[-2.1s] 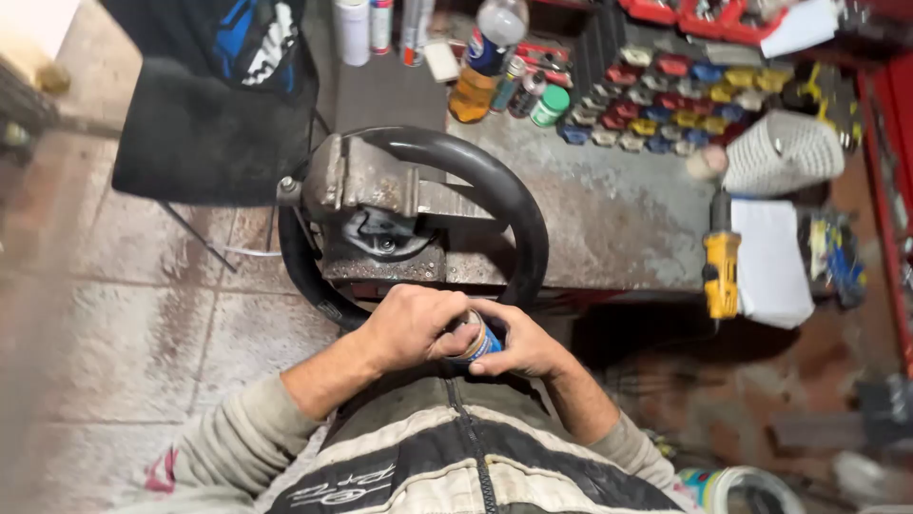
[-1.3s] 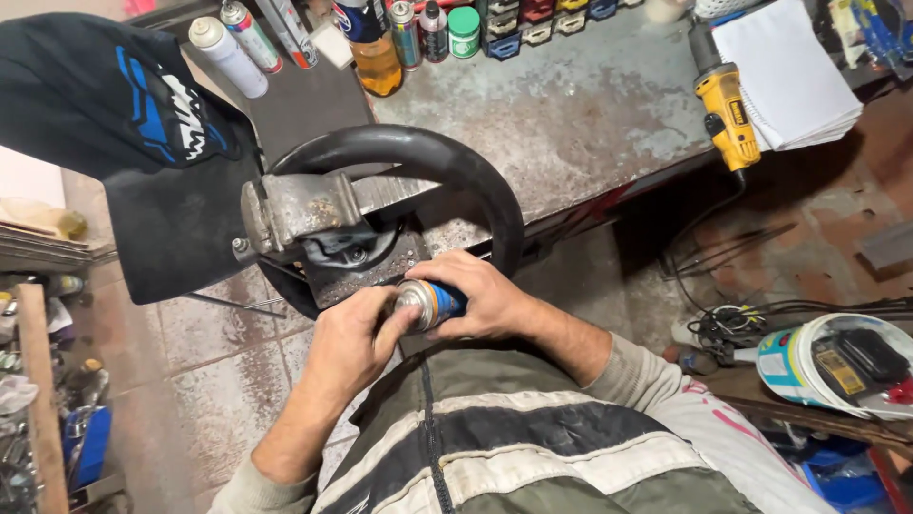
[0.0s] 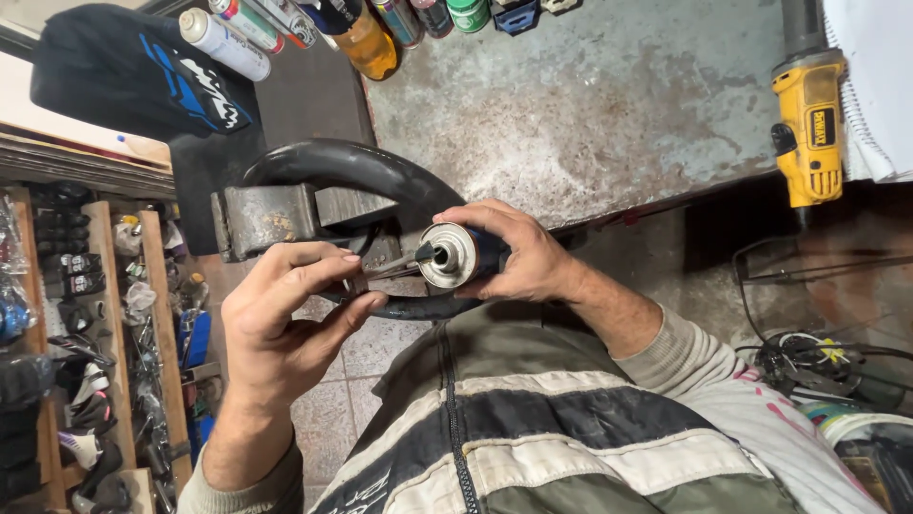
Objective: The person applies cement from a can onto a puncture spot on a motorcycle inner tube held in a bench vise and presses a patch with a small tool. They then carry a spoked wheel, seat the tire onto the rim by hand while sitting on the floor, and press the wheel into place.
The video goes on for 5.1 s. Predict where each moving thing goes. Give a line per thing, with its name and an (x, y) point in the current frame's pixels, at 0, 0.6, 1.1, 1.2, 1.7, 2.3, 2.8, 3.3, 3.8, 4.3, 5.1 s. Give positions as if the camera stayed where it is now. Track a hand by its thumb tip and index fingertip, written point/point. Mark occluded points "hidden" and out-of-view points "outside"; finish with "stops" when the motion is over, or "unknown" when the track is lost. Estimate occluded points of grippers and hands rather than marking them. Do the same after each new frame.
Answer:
small metal cement can with blue label: (462, 256) (462, 244) (478, 241) (479, 244) (500, 231) (534, 202) (586, 162) stops
metal screw cap with applicator brush: (375, 273) (402, 261) (416, 252) (423, 251) (442, 242) (433, 249) (351, 286) (302, 273) (316, 237) (346, 209) (368, 190)
left hand: (379, 301)/(354, 258) (400, 292)/(384, 259) (411, 279)/(392, 253) (417, 276)/(398, 250) (438, 266)/(422, 244) (419, 273)/(404, 249) (329, 304)/(324, 277) (284, 289)/(283, 264) (298, 255)/(291, 232) (329, 223)/(322, 200) (358, 197)/(355, 175)
right hand: (463, 295)/(441, 217) (463, 291)/(444, 209) (484, 282)/(461, 212) (486, 283)/(463, 215) (503, 271)/(483, 202) (527, 241)/(524, 179) (549, 194)/(585, 128) (443, 230)/(461, 167) (443, 251)/(452, 206) (438, 255)/(447, 203) (436, 254)/(443, 202)

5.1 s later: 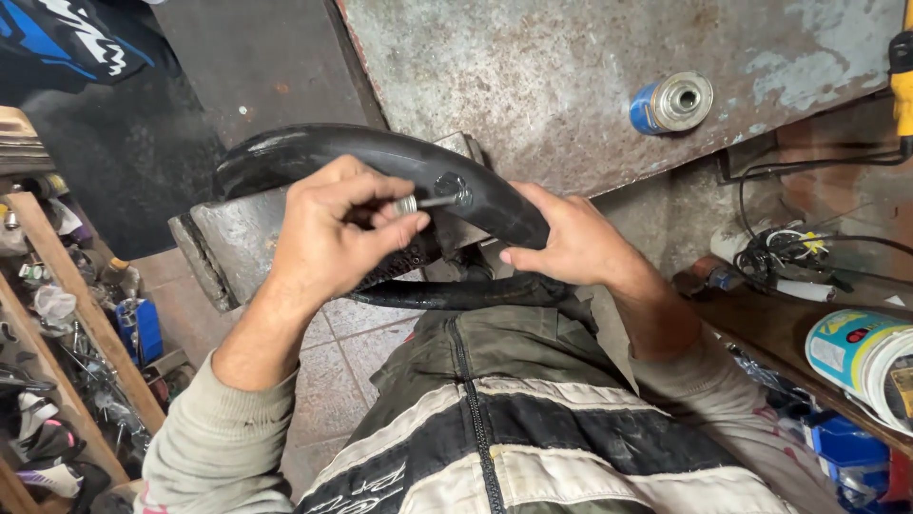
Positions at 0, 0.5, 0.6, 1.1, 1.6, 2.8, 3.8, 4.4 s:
metal screw cap with applicator brush: (427, 203) (409, 189) (419, 205) (410, 210) (393, 201) (412, 200) (393, 245) (400, 205)
left hand: (414, 216)/(402, 184) (394, 207)/(383, 177) (405, 223)/(397, 189) (395, 227)/(385, 192) (389, 220)/(376, 189) (397, 238)/(393, 212) (387, 278)/(374, 252) (394, 239)/(385, 220)

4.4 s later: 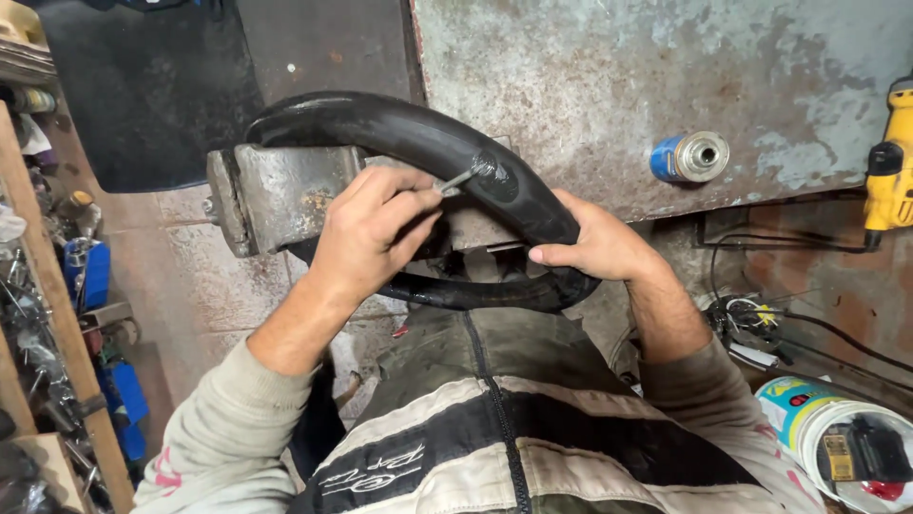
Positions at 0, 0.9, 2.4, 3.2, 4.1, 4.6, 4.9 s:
metal screw cap with applicator brush: (451, 184) (457, 185) (450, 182) (460, 176) (436, 185) (457, 199) (430, 182)
left hand: (436, 216)/(436, 194) (432, 220)/(439, 196) (421, 217)/(433, 193) (423, 210)/(446, 182) (420, 220)/(422, 203) (442, 226)/(442, 214) (421, 212)/(421, 204)

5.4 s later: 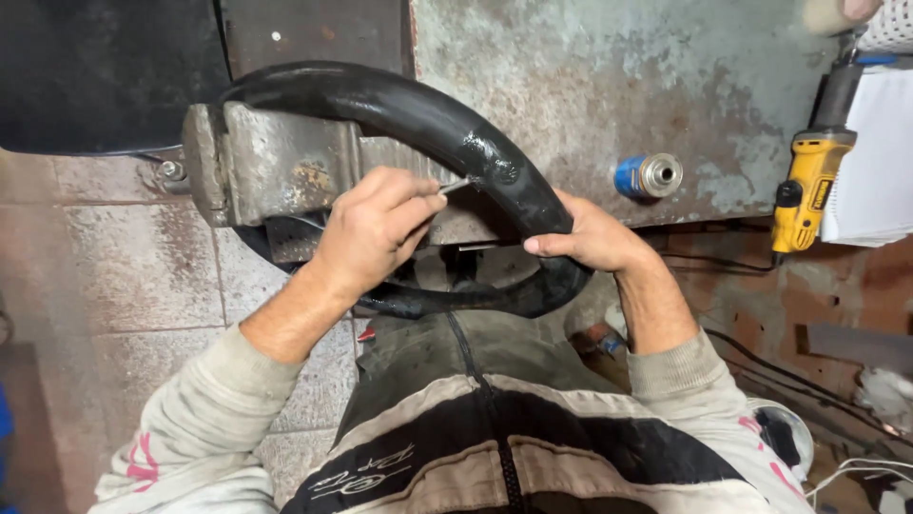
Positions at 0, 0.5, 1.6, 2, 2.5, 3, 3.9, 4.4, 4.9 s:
metal screw cap with applicator brush: (452, 187) (436, 159) (452, 143) (455, 176) (487, 177) (491, 174) (454, 158) (474, 177) (392, 161)
left hand: (425, 216)/(437, 196) (417, 194)/(425, 178) (423, 179)/(446, 154) (411, 203)/(439, 177) (448, 199)/(479, 180) (458, 184)/(479, 168) (417, 194)/(445, 176) (436, 209)/(454, 190) (381, 195)/(362, 172)
right hand: (526, 246)/(514, 186) (524, 245)/(510, 186) (509, 241)/(528, 174) (510, 242)/(532, 175) (510, 242)/(535, 174) (508, 246)/(529, 178) (516, 240)/(514, 181) (520, 242)/(513, 185) (497, 239)/(532, 167)

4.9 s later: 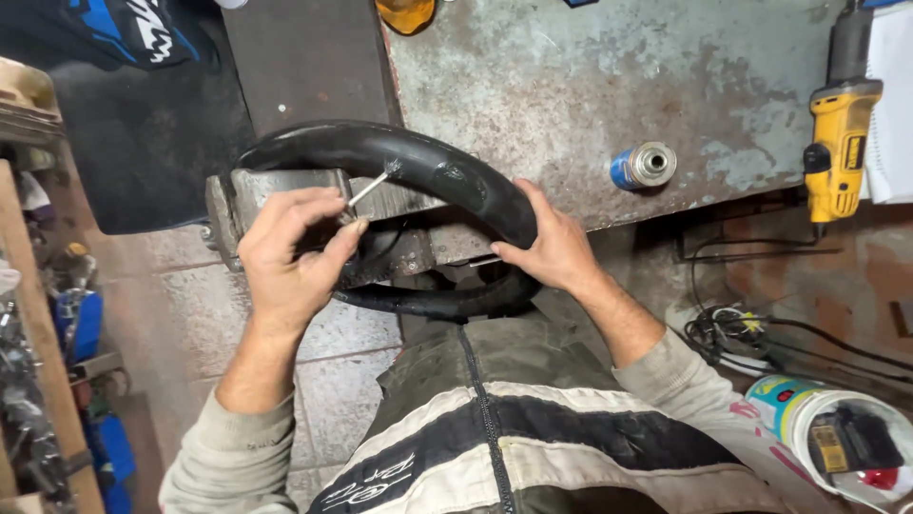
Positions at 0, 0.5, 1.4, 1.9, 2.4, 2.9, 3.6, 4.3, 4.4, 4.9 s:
small metal cement can with blue label: (643, 167) (643, 167) (639, 176) (525, 325) (434, 424) (541, 453) (610, 444) (862, 81) outside outside
metal screw cap with applicator brush: (365, 193) (411, 200) (387, 275) (378, 375) (380, 466) (509, 412) (592, 437) (874, 68) outside outside
left hand: (361, 224)/(339, 206) (411, 231)/(387, 202) (389, 306)/(359, 287) (368, 393)/(349, 365) (369, 484)/(362, 447) (526, 430)/(498, 409) (591, 463)/(588, 421) (479, 319)/(460, 289) (502, 319)/(480, 295) (494, 391)/(470, 376)
right hand: (497, 251)/(520, 179) (527, 266)/(549, 191) (608, 192)/(654, 153) (507, 335)/(542, 272) (426, 411)/(445, 368) (501, 426)/(528, 387) (572, 460)/(574, 380) (799, 115)/(872, 47) (851, 20)/outside outside

